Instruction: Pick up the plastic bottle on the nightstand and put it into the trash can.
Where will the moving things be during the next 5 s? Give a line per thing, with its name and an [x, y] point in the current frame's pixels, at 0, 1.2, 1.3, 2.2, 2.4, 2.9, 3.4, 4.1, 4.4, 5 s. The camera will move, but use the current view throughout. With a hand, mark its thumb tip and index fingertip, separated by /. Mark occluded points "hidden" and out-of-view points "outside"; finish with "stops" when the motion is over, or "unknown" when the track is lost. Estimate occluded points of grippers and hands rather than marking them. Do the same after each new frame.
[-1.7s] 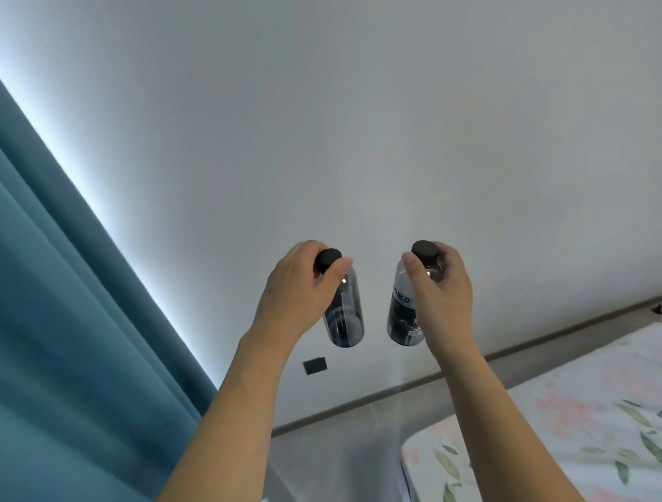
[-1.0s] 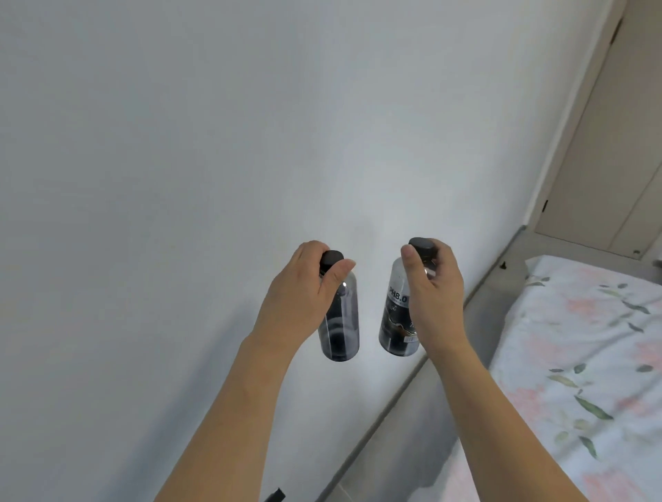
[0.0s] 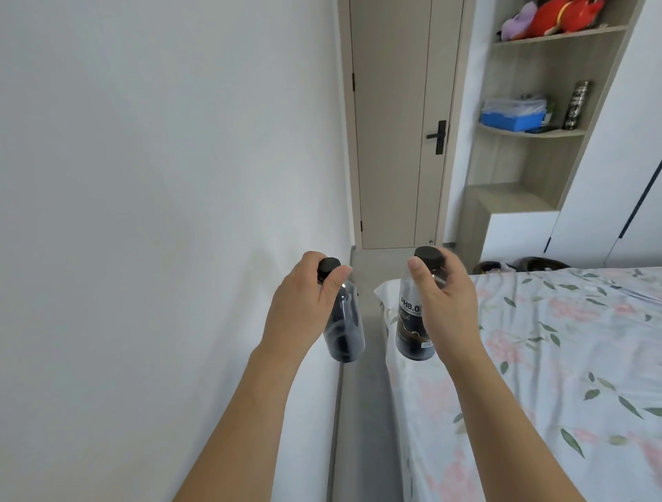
dark bottle with black cap: [341, 315] [414, 176] [417, 168] [411, 135] [410, 130] [411, 131] [424, 121] [459, 124] [491, 131] [551, 170]
black-capped bottle with PH8.0 label: [415, 308] [447, 164] [445, 155] [432, 119] [427, 115] [429, 114] [437, 113] [473, 124] [507, 131] [559, 170]
left hand: [344, 265]/[332, 270] [417, 135]/[410, 142] [419, 128]/[413, 135] [413, 108]/[410, 114] [411, 103]/[408, 109] [413, 109]/[411, 114] [428, 103]/[427, 107] [470, 116]/[470, 119] [503, 125]/[503, 129] [554, 164]/[554, 166]
right hand: [412, 258]/[414, 256] [451, 141]/[452, 142] [451, 133]/[452, 135] [440, 105]/[442, 105] [435, 102]/[438, 102] [438, 103]/[440, 103] [448, 103]/[451, 103] [485, 120]/[486, 119] [519, 126]/[522, 127] [569, 170]/[572, 170]

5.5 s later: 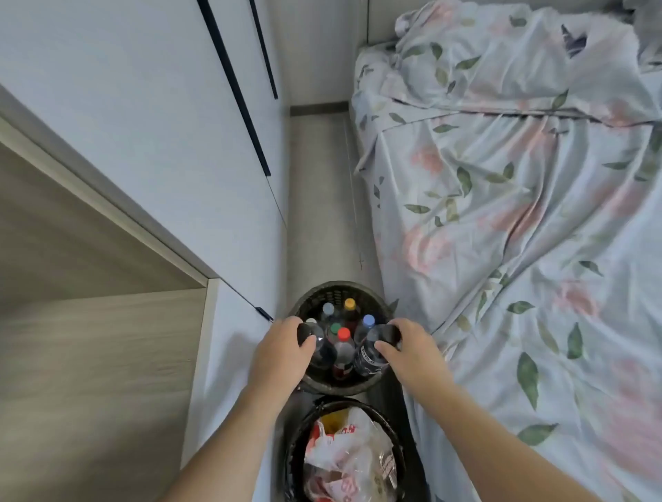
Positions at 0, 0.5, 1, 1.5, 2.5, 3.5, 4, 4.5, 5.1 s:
dark bottle with black cap: [318, 345] [315, 354] [317, 411] hidden hidden hidden hidden hidden hidden
black-capped bottle with PH8.0 label: [374, 350] [358, 356] [374, 356] [374, 356] hidden hidden hidden hidden hidden
left hand: [313, 331]/[308, 328] [317, 349]/[308, 343] [348, 311]/[341, 291] unknown
right hand: [377, 340]/[384, 329] [358, 348]/[367, 328] [431, 308]/[434, 275] unknown

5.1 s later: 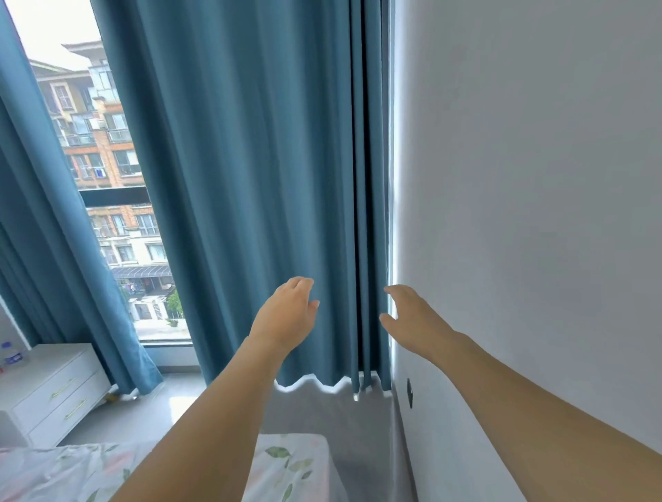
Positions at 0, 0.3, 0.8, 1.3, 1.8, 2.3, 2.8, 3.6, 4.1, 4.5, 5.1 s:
clear bottle with blue cap and blue label: [12, 355] [12, 355] [12, 355] [12, 355] [12, 355] [12, 355] [12, 355] [12, 355] [12, 355] [12, 355] outside
left hand: [313, 297]/[310, 281] [311, 255]/[307, 247] [308, 230]/[306, 225] [292, 211]/[290, 207] [234, 215]/[229, 212] [154, 246]/[143, 244] [74, 252]/[61, 251] outside outside outside outside
right hand: [386, 311]/[387, 284] [371, 272]/[373, 257] [351, 235]/[353, 223] [325, 214]/[325, 206] [263, 214]/[258, 208] [189, 234]/[180, 232] [113, 242]/[101, 239] [22, 256]/[10, 253] outside outside outside

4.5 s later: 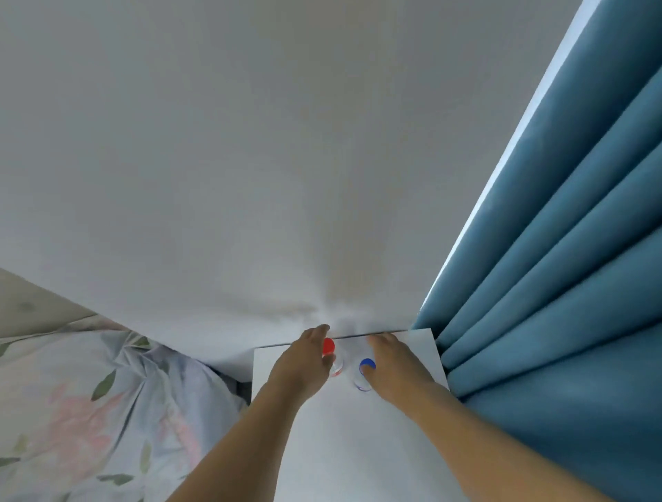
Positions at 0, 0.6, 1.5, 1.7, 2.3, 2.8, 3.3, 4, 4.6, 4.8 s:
clear bottle with red cap and red label: [333, 358] [297, 359] hidden hidden hidden hidden hidden hidden hidden hidden
clear bottle with blue cap and blue label: [363, 375] [348, 356] hidden hidden hidden hidden hidden hidden hidden hidden
left hand: [332, 347]/[327, 321] [289, 359]/[281, 339] unknown
right hand: [365, 360]/[368, 345] [355, 355]/[347, 330] unknown

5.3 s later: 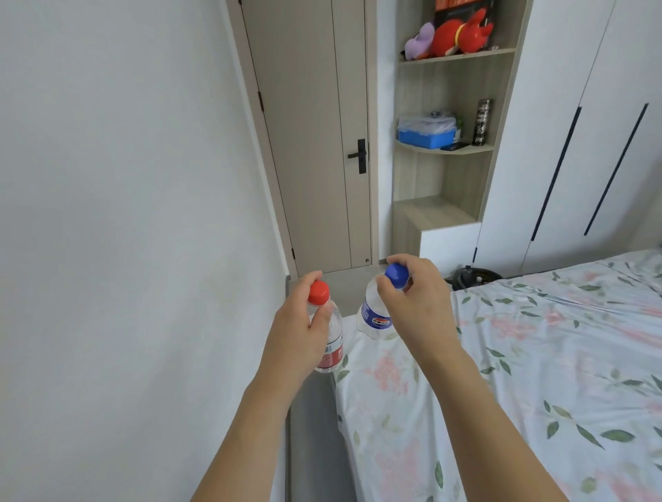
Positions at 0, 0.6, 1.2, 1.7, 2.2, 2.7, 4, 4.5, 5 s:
clear bottle with red cap and red label: [327, 330] [345, 198] [352, 173] [355, 156] [349, 152] [345, 141] [456, 175] [456, 242] [472, 262]
clear bottle with blue cap and blue label: [380, 305] [379, 201] [376, 172] [375, 155] [366, 153] [361, 144] [467, 185] [463, 263] [465, 270]
left hand: [328, 301]/[324, 271] [347, 185]/[348, 168] [354, 162]/[355, 150] [357, 147]/[359, 135] [352, 144]/[354, 134] [348, 134]/[350, 127] [460, 171]/[463, 166] [458, 241]/[458, 236] [475, 260]/[475, 255]
right hand: [385, 277]/[385, 263] [385, 187]/[386, 178] [380, 160]/[383, 154] [380, 145]/[383, 140] [371, 145]/[373, 140] [365, 137]/[369, 133] [472, 182]/[478, 180] [465, 262]/[470, 263] [465, 272]/[471, 272]

